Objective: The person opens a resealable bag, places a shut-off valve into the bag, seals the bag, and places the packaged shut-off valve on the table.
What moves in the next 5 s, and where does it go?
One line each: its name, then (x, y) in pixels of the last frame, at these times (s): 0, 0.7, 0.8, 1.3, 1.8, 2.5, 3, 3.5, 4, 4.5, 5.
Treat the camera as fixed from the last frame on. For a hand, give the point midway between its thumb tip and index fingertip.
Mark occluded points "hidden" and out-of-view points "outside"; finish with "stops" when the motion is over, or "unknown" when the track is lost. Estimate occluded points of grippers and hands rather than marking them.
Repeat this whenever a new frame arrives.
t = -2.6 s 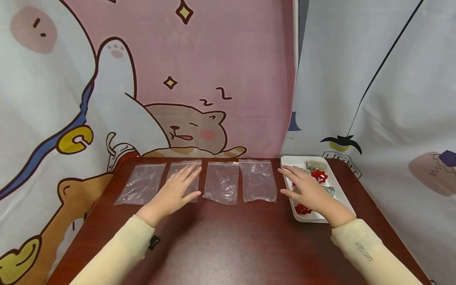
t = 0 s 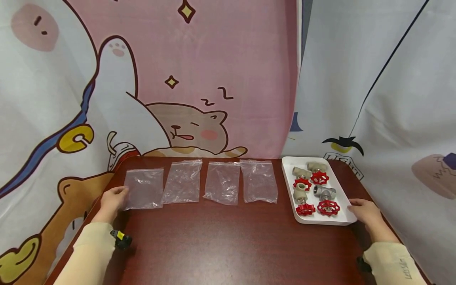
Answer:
clear resealable plastic bag: (143, 188) (146, 184) (146, 184) (146, 182) (163, 176) (186, 179) (203, 187) (212, 193) (213, 195) stops
left hand: (130, 190) (137, 177) (137, 175) (141, 173) (153, 168) (177, 173) (193, 180) (203, 185) (206, 186) (206, 185) (214, 190)
right hand: (358, 205) (358, 204) (358, 205) (358, 204) (357, 199) (313, 181) (274, 183) (253, 183) (246, 189) (246, 194) (243, 197)

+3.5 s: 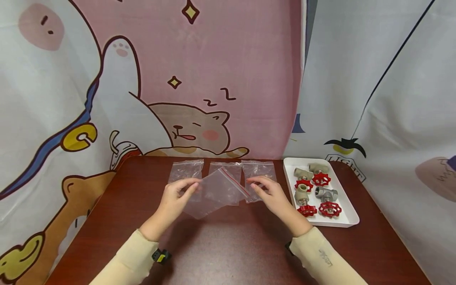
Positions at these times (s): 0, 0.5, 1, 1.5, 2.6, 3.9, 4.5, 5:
clear resealable plastic bag: (214, 192) (215, 195) (213, 195) (214, 196) (215, 197) (216, 200) (218, 207) (215, 210)
left hand: (204, 185) (207, 186) (208, 185) (216, 190) (223, 199) (224, 210) (219, 186) (219, 189)
right hand: (255, 184) (248, 190) (247, 194) (244, 198) (235, 201) (242, 192) stops

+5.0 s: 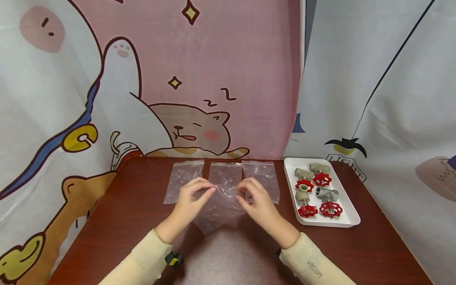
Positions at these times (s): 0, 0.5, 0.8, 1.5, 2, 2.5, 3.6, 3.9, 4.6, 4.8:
right hand: (241, 194) (231, 200) (228, 204) (240, 197) (280, 179) (309, 185) (309, 194) stops

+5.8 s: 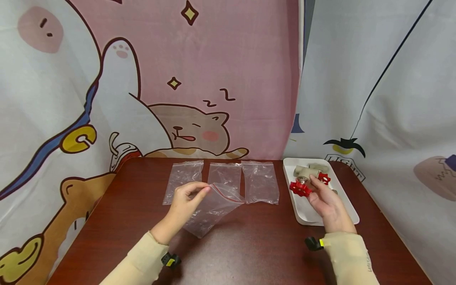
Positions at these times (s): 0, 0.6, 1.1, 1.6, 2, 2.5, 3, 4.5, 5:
clear resealable plastic bag: (210, 209) (211, 209) (212, 209) (213, 210) (215, 209) (216, 211) (218, 215) (213, 208) (207, 210)
beige shut-off valve with red handwheel: (304, 179) (283, 184) (270, 185) (260, 183) (251, 184) (244, 183) (238, 185) (235, 193) (236, 190)
left hand: (214, 190) (215, 187) (216, 189) (217, 189) (219, 189) (220, 187) stops
right hand: (316, 176) (292, 179) (280, 179) (270, 178) (259, 180) (251, 183) (243, 190) stops

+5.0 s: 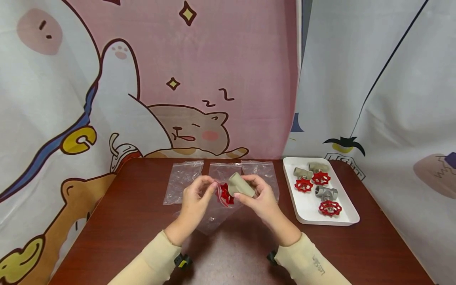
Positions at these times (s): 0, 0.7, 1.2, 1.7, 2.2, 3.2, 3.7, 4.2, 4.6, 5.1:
clear resealable plastic bag: (207, 209) (199, 201) (198, 200) (197, 197) (197, 195) (212, 204) (215, 207) (215, 211) stops
beige shut-off valve with red handwheel: (236, 189) (230, 193) (228, 196) (225, 195) (224, 196) (224, 197) (220, 201) (215, 214) (215, 218) (216, 220)
left hand: (220, 184) (219, 183) (220, 184) (222, 184) (222, 182) (209, 180) (210, 181) (208, 184) (208, 188) (211, 188)
right hand: (242, 187) (234, 195) (233, 196) (228, 197) (225, 196) (233, 198) (231, 198) (238, 203) stops

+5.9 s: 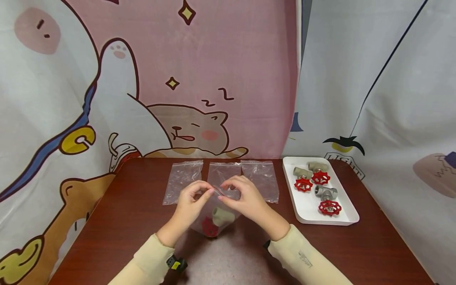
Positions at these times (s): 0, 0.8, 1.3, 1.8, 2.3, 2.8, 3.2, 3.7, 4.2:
right hand: (225, 193) (223, 194) (224, 194) (228, 196) (229, 196) (233, 198) (237, 199) (242, 201) (243, 202)

